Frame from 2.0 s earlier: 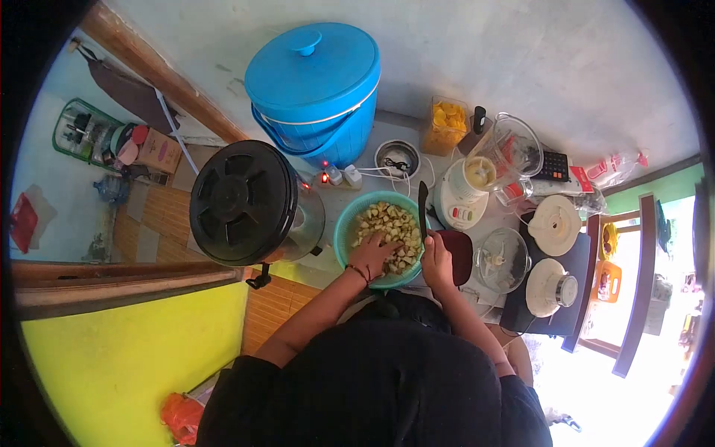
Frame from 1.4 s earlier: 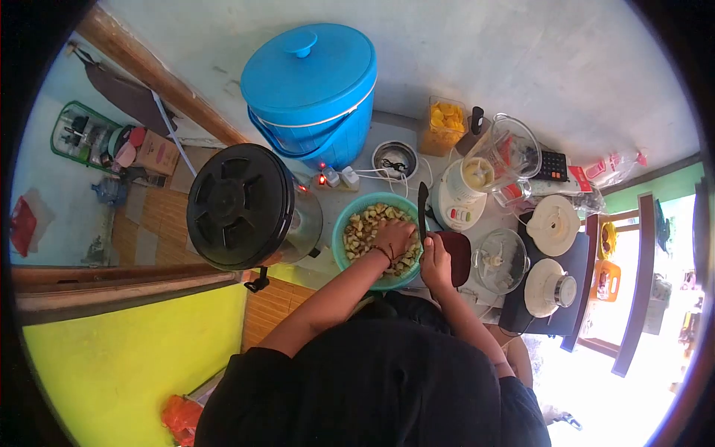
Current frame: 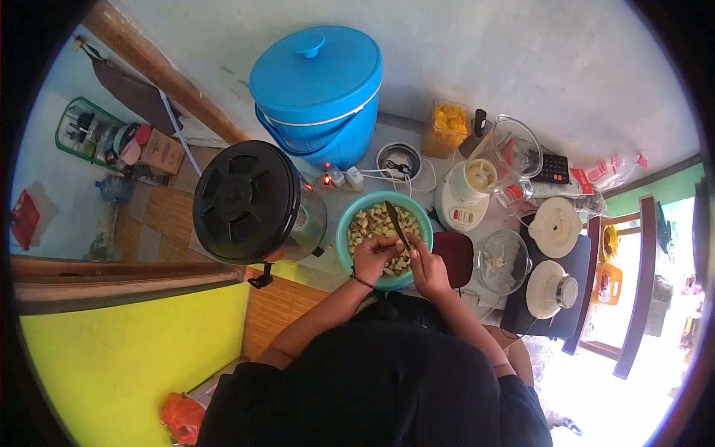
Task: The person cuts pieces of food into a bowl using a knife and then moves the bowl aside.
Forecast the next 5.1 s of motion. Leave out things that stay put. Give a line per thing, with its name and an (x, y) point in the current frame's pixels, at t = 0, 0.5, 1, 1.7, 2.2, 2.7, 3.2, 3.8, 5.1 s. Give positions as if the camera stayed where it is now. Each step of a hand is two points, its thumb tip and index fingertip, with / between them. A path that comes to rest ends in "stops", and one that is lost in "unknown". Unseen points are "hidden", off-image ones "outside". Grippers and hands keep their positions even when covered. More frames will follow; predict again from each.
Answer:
large dark-bladed knife: (400, 232) (395, 232) (393, 233) (435, 226) (428, 229) (424, 228) (420, 224) (410, 226) (408, 222)
left hand: (398, 247)/(397, 240) (397, 251)/(396, 249) (391, 253)/(390, 247) (407, 263)/(396, 238) (408, 253)/(406, 246) (377, 244)/(380, 237) (377, 251)/(378, 238) (381, 271)/(384, 240) (385, 251)/(385, 242)
right hand: (414, 252)/(410, 234) (408, 251)/(409, 243) (405, 250)/(408, 245) (428, 263)/(422, 215) (422, 267)/(415, 226) (417, 272)/(405, 264) (408, 263)/(411, 262) (415, 258)/(424, 250) (416, 267)/(419, 256)

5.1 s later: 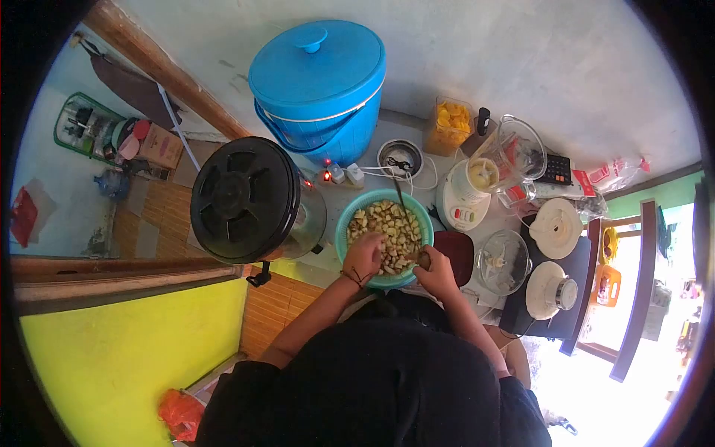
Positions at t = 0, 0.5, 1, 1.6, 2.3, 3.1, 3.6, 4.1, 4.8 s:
large dark-bladed knife: (409, 221) (411, 225) (431, 222) (431, 221) (429, 225) (395, 236) (389, 236) (388, 234) (399, 227)
small pale food piece: hidden hidden hidden hidden (393, 245) (398, 256) (395, 258) (398, 260) hidden
left hand: (385, 250)/(385, 240) (394, 271)/(394, 236) (385, 248)/(386, 234) (366, 260)/(372, 255) (394, 253)/(392, 244) (395, 261)/(395, 258) (391, 263)/(391, 261) (400, 264)/(397, 264) (390, 253)/(390, 246)
right hand: (416, 267)/(419, 256) (415, 267)/(419, 256) (431, 257)/(437, 249) (431, 258)/(437, 246) (429, 257)/(439, 249) (415, 260)/(410, 245) (407, 259)/(411, 253) (407, 256)/(408, 257) (414, 242)/(409, 251)

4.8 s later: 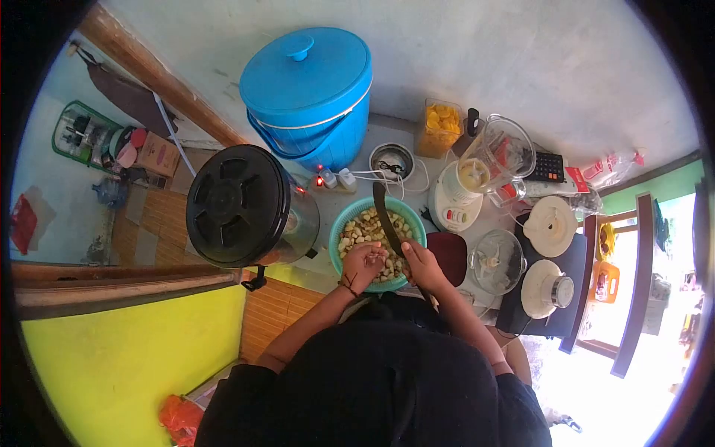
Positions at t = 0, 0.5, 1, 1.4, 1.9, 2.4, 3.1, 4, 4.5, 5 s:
large dark-bladed knife: (390, 229) (397, 221) (411, 205) (425, 207) (441, 199) (400, 195) (384, 183) stops
left hand: (382, 255)/(382, 248) (366, 254)/(367, 251) (358, 249)/(357, 242) (352, 253)/(352, 245) (352, 252)/(351, 245) (348, 255)/(351, 246) (348, 253)/(351, 249) (361, 273)/(370, 242) (376, 275)/(389, 250) (457, 281)/(467, 264)
right hand: (404, 244)/(401, 253) (403, 252)/(417, 237) (418, 244)/(427, 230) (443, 228)/(447, 225) (460, 220)/(462, 217) (410, 201)/(414, 195) (406, 201)/(404, 197) (384, 279)/(380, 266) (397, 285)/(399, 271) (472, 293)/(471, 284)

